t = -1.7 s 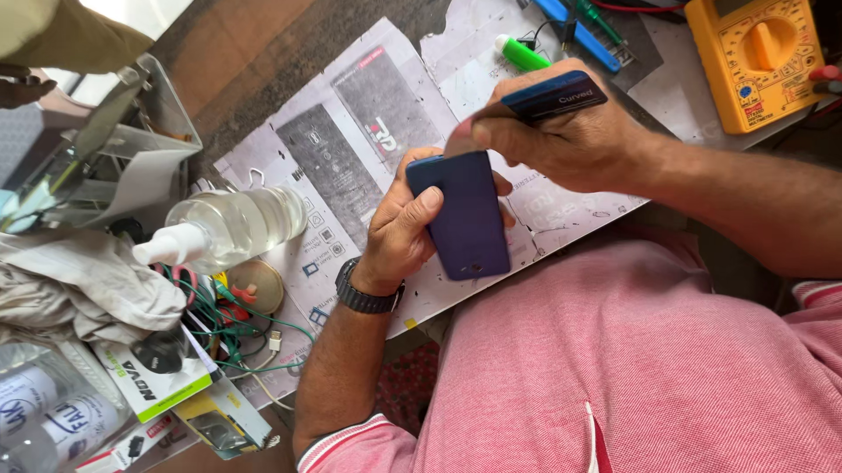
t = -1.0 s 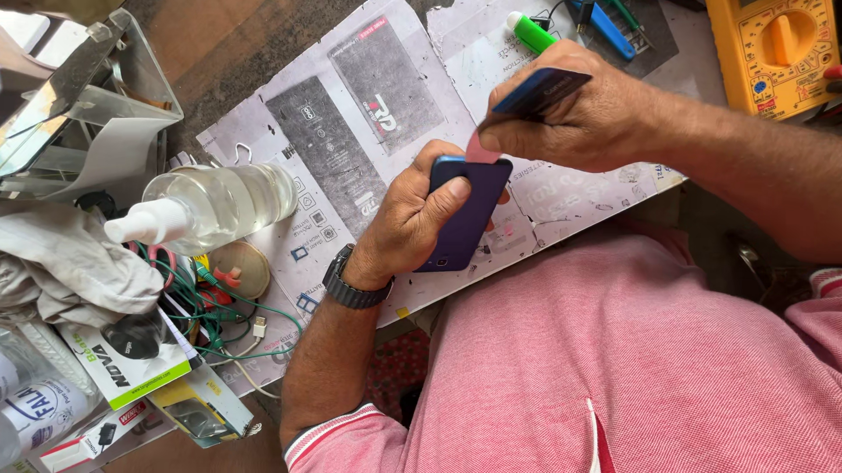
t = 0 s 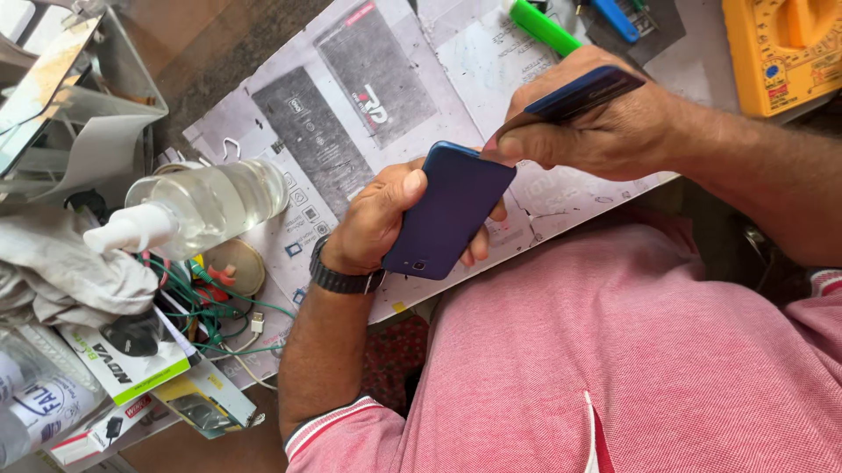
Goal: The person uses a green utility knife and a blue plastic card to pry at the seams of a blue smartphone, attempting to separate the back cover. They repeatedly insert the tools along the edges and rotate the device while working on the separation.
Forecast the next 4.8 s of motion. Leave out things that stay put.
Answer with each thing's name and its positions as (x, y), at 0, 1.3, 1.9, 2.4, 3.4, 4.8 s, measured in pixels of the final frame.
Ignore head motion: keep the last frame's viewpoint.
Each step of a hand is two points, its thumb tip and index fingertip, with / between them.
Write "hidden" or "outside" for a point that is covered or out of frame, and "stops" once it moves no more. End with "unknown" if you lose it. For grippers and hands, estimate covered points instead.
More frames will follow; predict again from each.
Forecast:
blue smartphone: (449, 210) (448, 209) (444, 203) (442, 200) (436, 226) (442, 199)
thin pry card with blue and black label: (555, 105) (544, 132) (539, 101) (537, 107) (523, 132) (539, 122)
left hand: (415, 174)/(489, 170) (419, 173)/(489, 170) (423, 176)/(476, 172) (417, 169)/(471, 157) (442, 201)/(478, 192) (434, 180)/(478, 172)
right hand: (504, 159)/(506, 156) (500, 169)/(507, 160) (505, 140)/(506, 138) (498, 139)/(499, 134) (496, 166)/(521, 171) (499, 151)/(500, 162)

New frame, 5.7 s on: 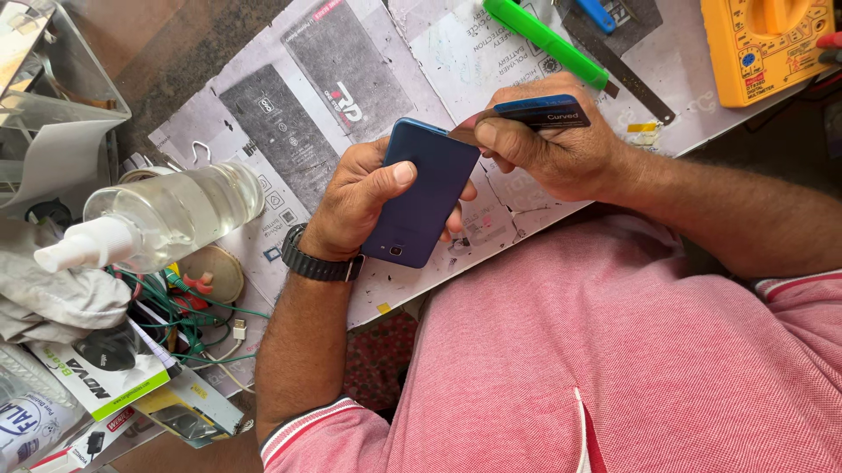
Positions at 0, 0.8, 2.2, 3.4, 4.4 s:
blue smartphone: (420, 193) (415, 187) (427, 215) (407, 189) (413, 204)
thin pry card with blue and black label: (520, 116) (515, 109) (483, 133) (500, 86) (503, 88)
left hand: (406, 167)/(451, 157) (407, 163)/(452, 151) (435, 201)/(471, 195) (390, 153)/(432, 130) (405, 180)/(442, 159)
right hand: (482, 134)/(475, 146) (476, 137)/(489, 148) (469, 170)/(479, 167) (467, 102)/(467, 125) (462, 124)/(459, 138)

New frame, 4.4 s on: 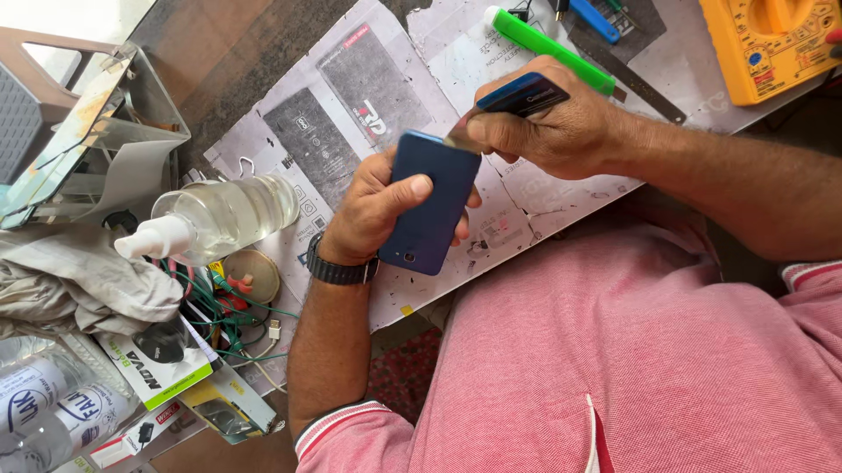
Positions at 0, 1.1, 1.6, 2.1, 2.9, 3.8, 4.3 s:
blue smartphone: (429, 204) (419, 215) (332, 209) (317, 149) (335, 111) (328, 100) (330, 106)
thin pry card with blue and black label: (505, 101) (523, 94) (502, 147) (482, 132) (475, 98) (475, 87) (471, 103)
left hand: (421, 180)/(455, 165) (306, 180)/(451, 151) (350, 260)/(304, 133) (235, 152)/(281, 82) (286, 100)/(314, 48) (285, 85)/(312, 32) (286, 92)/(309, 41)
right hand: (470, 132)/(470, 147) (479, 130)/(489, 159) (457, 144)/(446, 173) (432, 150)/(434, 179) (431, 104)/(429, 127) (430, 101)/(442, 132) (429, 103)/(424, 135)

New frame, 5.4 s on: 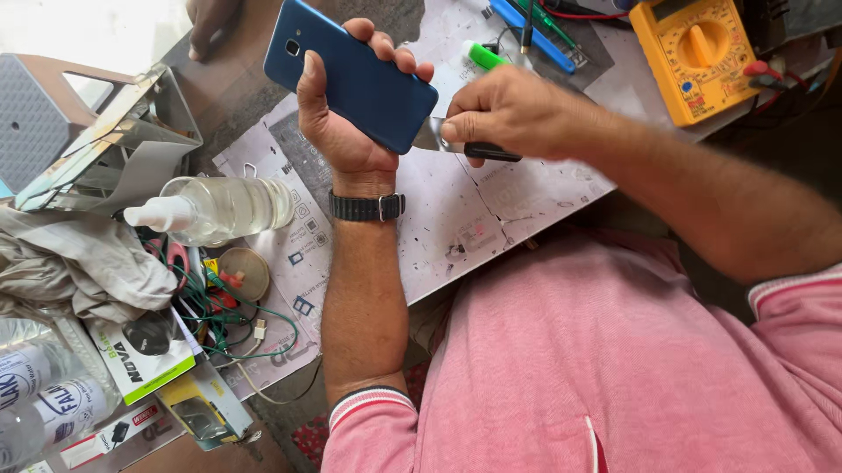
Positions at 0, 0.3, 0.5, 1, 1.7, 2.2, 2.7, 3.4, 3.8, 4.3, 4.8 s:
blue smartphone: (351, 76) (351, 73) (356, 76) (364, 74) (369, 72) (372, 72) (375, 66) (374, 74) (371, 73) (367, 80) (364, 78)
thin pry card with blue and black label: (468, 146) (451, 145) (448, 146) (450, 147) (456, 150) (457, 147) (460, 148) (460, 143) (458, 146) (453, 143) (453, 139)
left hand: (306, 65)/(360, 29) (312, 58)/(353, 20) (321, 60)/(360, 25) (314, 57)/(369, 27) (325, 47)/(382, 29) (327, 47)/(384, 29) outside (323, 43)/(387, 32) (319, 46)/(389, 34) (308, 52)/(373, 34) (302, 60)/(370, 32)
right hand: (444, 130)/(453, 147) (435, 119)/(439, 142) (431, 116)/(431, 136) (433, 120)/(436, 142) (442, 123)/(439, 142) (445, 121)/(445, 140) (448, 123)/(448, 143) (446, 119)/(448, 137) (446, 124)/(449, 141) (443, 116)/(442, 136) (443, 114)/(442, 133)

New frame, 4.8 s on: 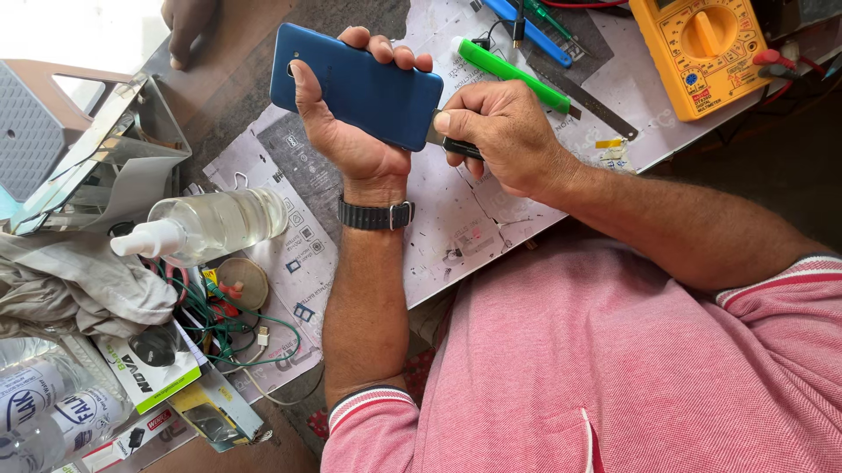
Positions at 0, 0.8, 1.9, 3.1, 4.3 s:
blue smartphone: (357, 87) (366, 84) (359, 98) (349, 95) (406, 188)
thin pry card with blue and black label: (453, 143) (457, 154) (465, 158) (443, 168) (490, 106)
left hand: (292, 74)/(360, 38) (297, 56)/(379, 43) (291, 79)/(365, 52) (280, 94)/(347, 49) (286, 204)/(399, 140)
right hand: (441, 119)/(441, 137) (445, 128)/(446, 147) (445, 134)/(449, 155) (427, 136)/(427, 158) (467, 137)/(476, 136)

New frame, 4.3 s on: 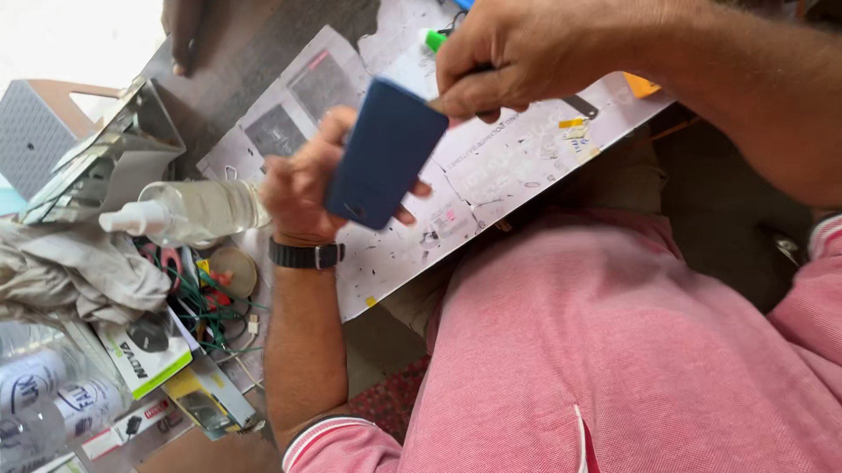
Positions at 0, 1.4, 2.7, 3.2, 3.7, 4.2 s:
blue smartphone: (385, 154) (387, 162) (385, 162) (399, 169) stops
thin pry card with blue and black label: (471, 76) (440, 38) (440, 46) (453, 47) (443, 63) (451, 54)
left hand: (264, 160)/(382, 109) (366, 169)/(417, 130) (352, 167)/(408, 132) (357, 172)/(425, 131) (353, 164)/(417, 133) (358, 162)/(421, 130)
right hand: (447, 106)/(460, 108) (413, 77)/(414, 86) (417, 86)/(431, 96) (432, 95)/(440, 108) (416, 89)/(421, 100) (428, 90)/(425, 97)

